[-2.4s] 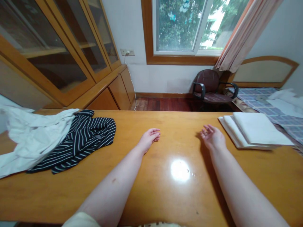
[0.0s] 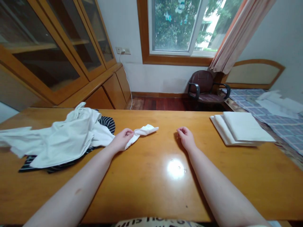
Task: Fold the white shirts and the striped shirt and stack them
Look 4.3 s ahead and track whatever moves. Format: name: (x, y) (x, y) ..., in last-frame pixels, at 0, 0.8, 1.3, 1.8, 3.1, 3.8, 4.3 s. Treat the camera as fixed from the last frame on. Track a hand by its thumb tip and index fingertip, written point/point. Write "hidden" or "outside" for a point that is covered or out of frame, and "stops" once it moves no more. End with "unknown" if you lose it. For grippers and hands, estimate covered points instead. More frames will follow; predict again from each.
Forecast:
white button-up shirt: (66, 137) (71, 126) (145, 143) (150, 148) (146, 144) (149, 143) (146, 138)
left hand: (135, 133)/(133, 133) (78, 132)/(72, 117) (162, 167)/(169, 153) (144, 141)/(144, 131) (113, 127)/(115, 127) (121, 124)/(125, 122) unknown
right hand: (177, 130)/(178, 131) (177, 130)/(178, 131) (176, 130)/(175, 134) (168, 137)/(169, 138) (197, 126)/(198, 124) (180, 130)/(177, 131) (194, 126)/(196, 123)

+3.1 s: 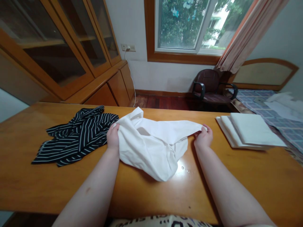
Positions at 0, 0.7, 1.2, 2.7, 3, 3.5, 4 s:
left hand: (118, 124)/(119, 124) (126, 122)/(130, 120) unknown
right hand: (202, 127)/(204, 125) (185, 130)/(182, 131) (199, 126)/(201, 124) (191, 126)/(191, 124) stops

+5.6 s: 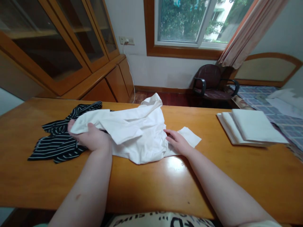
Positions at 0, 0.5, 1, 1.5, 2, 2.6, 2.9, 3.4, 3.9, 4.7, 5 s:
white button-up shirt: (140, 131) (142, 133) (144, 135) (145, 137) (145, 136) (146, 135) (146, 135) (147, 136) (147, 140) (149, 144) (149, 141)
left hand: (127, 121)/(124, 114) (142, 132)/(141, 128) (126, 131)/(122, 134) (133, 131)/(134, 124) (131, 126)/(126, 117) (123, 123)/(107, 119) (125, 123)/(110, 115) (135, 129)/(129, 116) (137, 134)/(134, 134) (139, 131)/(135, 127) (137, 130)/(128, 130)
right hand: (167, 138)/(163, 130) (165, 141)/(160, 132) (180, 128)/(180, 127) (180, 131)/(178, 123) (178, 130)/(177, 127) (200, 121)/(201, 121) (193, 123)/(198, 118) (180, 129)/(182, 134) (174, 135)/(177, 136) (174, 134)/(175, 135) (184, 126)/(183, 124)

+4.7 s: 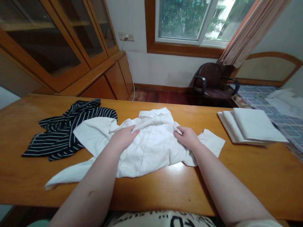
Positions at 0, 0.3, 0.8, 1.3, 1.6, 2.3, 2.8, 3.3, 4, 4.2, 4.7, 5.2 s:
white button-up shirt: (149, 143) (149, 139) (149, 139) (149, 139) (151, 137) (151, 135) (153, 124) (153, 121) stops
left hand: (139, 129)/(134, 125) (137, 129)/(128, 128) (138, 130)/(130, 124) (138, 129)/(131, 124) (138, 130)/(130, 124) (137, 128)/(132, 121) (149, 143)/(151, 129) (151, 143)/(154, 139) (138, 126)/(139, 129) (138, 126)/(138, 129) (137, 125)/(138, 128) (151, 142)/(153, 136)
right hand: (175, 132)/(176, 133) (185, 124)/(183, 122) (186, 125)/(185, 122) (183, 126)/(184, 123) (210, 120)/(208, 122) (169, 135)/(173, 136) (168, 147)/(167, 128) (183, 127)/(181, 126) (174, 134)/(178, 139) (178, 127)/(182, 135) (182, 127)/(182, 128) (192, 121)/(190, 126)

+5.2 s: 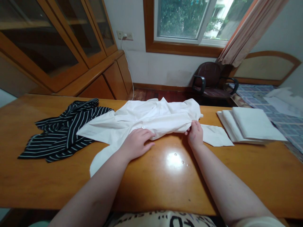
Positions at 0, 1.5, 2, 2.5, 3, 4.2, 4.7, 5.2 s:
white button-up shirt: (151, 120) (150, 126) (154, 137) (153, 141) (154, 135) (153, 136) stops
left hand: (151, 142)/(153, 135) (151, 136)/(151, 139) (149, 151)/(151, 147) (144, 152)/(143, 131) (141, 127)/(139, 117) (158, 122)/(157, 113) (156, 118)/(155, 112) (143, 132)/(143, 123)
right hand: (192, 121)/(190, 125) (188, 122)/(190, 121) (195, 134)/(203, 132) (173, 136)/(176, 123) (173, 136)/(175, 125) (182, 128)/(184, 132) (175, 135)/(177, 124) (177, 136)/(182, 125)

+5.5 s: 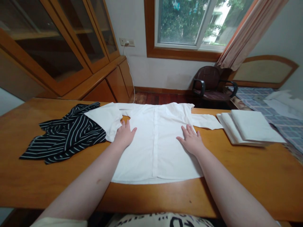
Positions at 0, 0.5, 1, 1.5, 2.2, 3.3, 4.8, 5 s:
white button-up shirt: (155, 140) (154, 140) (157, 141) (158, 141) (158, 141) (159, 144) (160, 150) (162, 152)
left hand: (135, 127)/(128, 120) (136, 115)/(133, 111) (132, 114)/(131, 109) (148, 125)/(147, 116) unknown
right hand: (178, 136)/(183, 127) (176, 142)/(176, 129) (179, 145)/(180, 130) (178, 136)/(184, 126) (172, 138)/(175, 127) (190, 146)/(193, 135) (189, 160)/(191, 151) (169, 143)/(172, 131)

